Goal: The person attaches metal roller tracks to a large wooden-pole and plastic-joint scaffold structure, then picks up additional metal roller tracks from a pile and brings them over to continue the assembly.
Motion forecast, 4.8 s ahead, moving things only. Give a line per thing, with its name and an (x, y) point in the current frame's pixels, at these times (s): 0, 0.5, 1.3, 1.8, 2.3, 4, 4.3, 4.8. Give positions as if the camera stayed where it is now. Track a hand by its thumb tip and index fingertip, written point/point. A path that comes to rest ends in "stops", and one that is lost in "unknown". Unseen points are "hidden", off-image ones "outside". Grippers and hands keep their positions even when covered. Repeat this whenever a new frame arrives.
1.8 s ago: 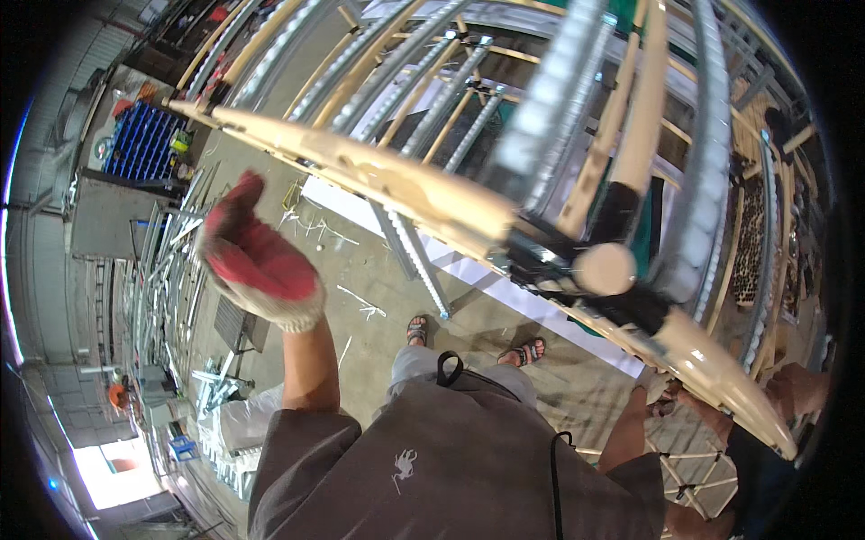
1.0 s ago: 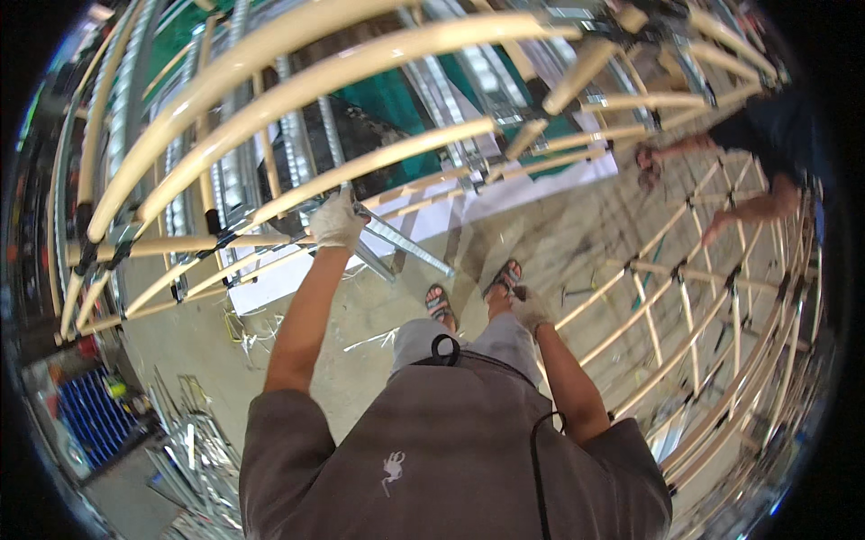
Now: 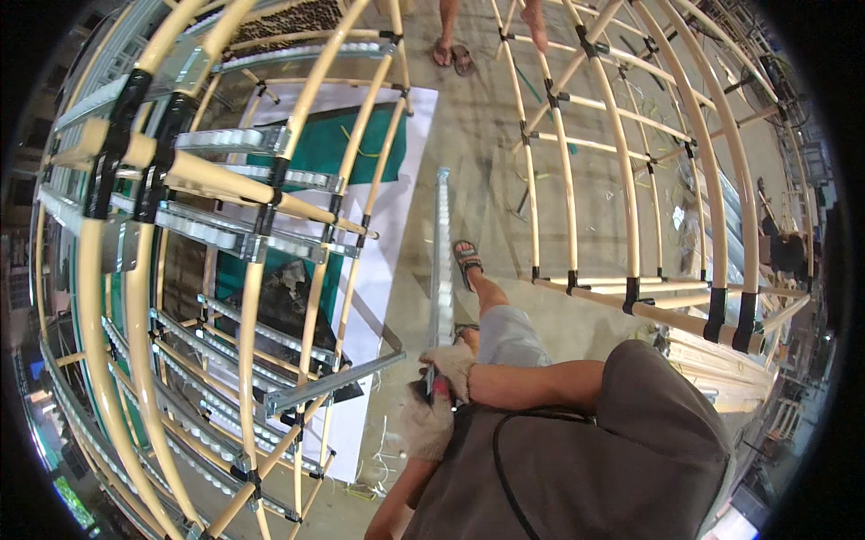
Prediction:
metal roller track with white rollers: (442, 277) (396, 214) (288, 187) (283, 187) (288, 185) (307, 179) (306, 176) (300, 175)
left hand: (443, 385)/(431, 384) (125, 463)/(79, 441) unknown
right hand: (422, 354)/(427, 354) (437, 314)/(439, 299) (338, 213)/(336, 210) (333, 218)/(334, 210) (334, 218)/(334, 210) (386, 196)/(373, 199) (375, 195)/(364, 205) (374, 196)/(365, 207)

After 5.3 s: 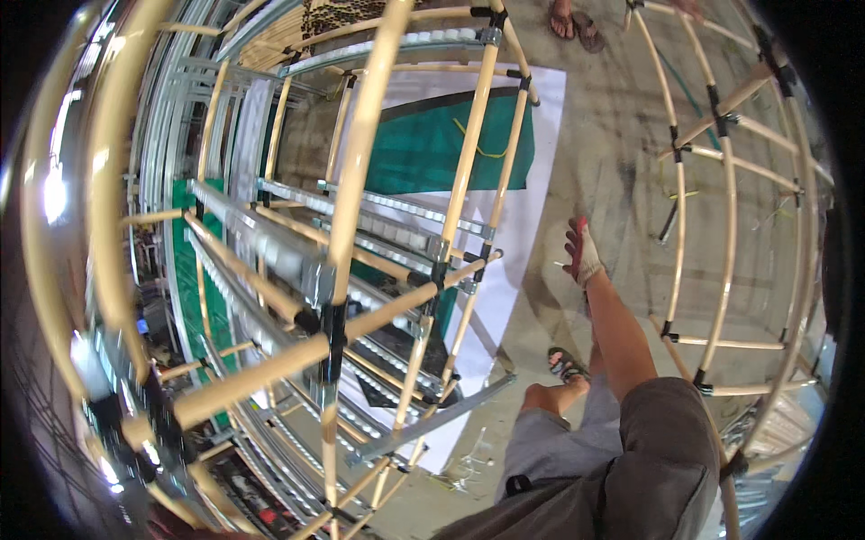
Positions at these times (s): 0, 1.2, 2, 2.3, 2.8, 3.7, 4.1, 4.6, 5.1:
metal roller track with white rollers: (435, 420) (443, 456) outside hidden (641, 386) (496, 83) (448, 56) (453, 50) hidden
left hand: outside/(157, 522) (466, 458)/(449, 443) unknown
right hand: (584, 220)/(569, 231) (593, 411)/(594, 405) (622, 404)/(635, 380) (602, 505)/(622, 479) (631, 472)/(649, 460) (579, 178)/(581, 163) (507, 128)/(506, 122) (497, 116)/(496, 112) (499, 108)/(496, 102)

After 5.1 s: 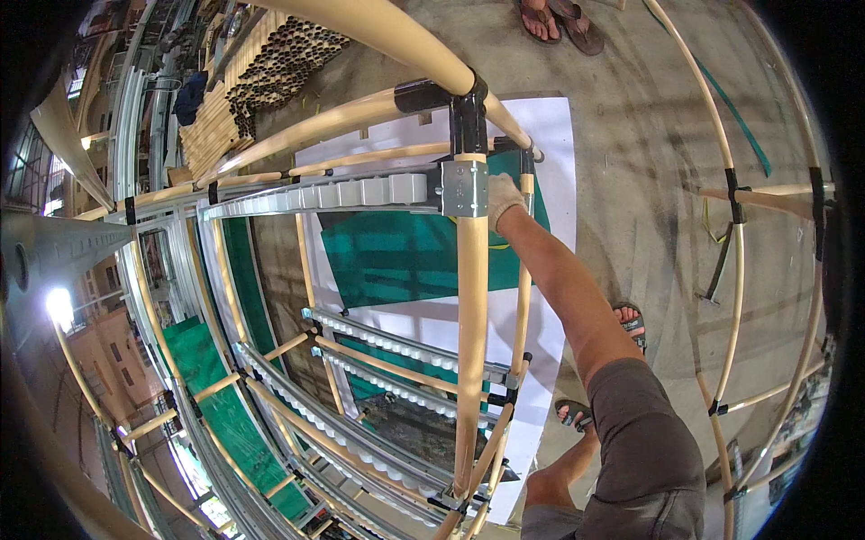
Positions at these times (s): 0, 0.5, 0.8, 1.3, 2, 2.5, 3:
left hand: outside outside (258, 539)/(254, 528) outside unknown
right hand: (485, 206)/(478, 194) (484, 190)/(477, 179) (495, 209)/(488, 177) (687, 410)/(695, 408) unknown

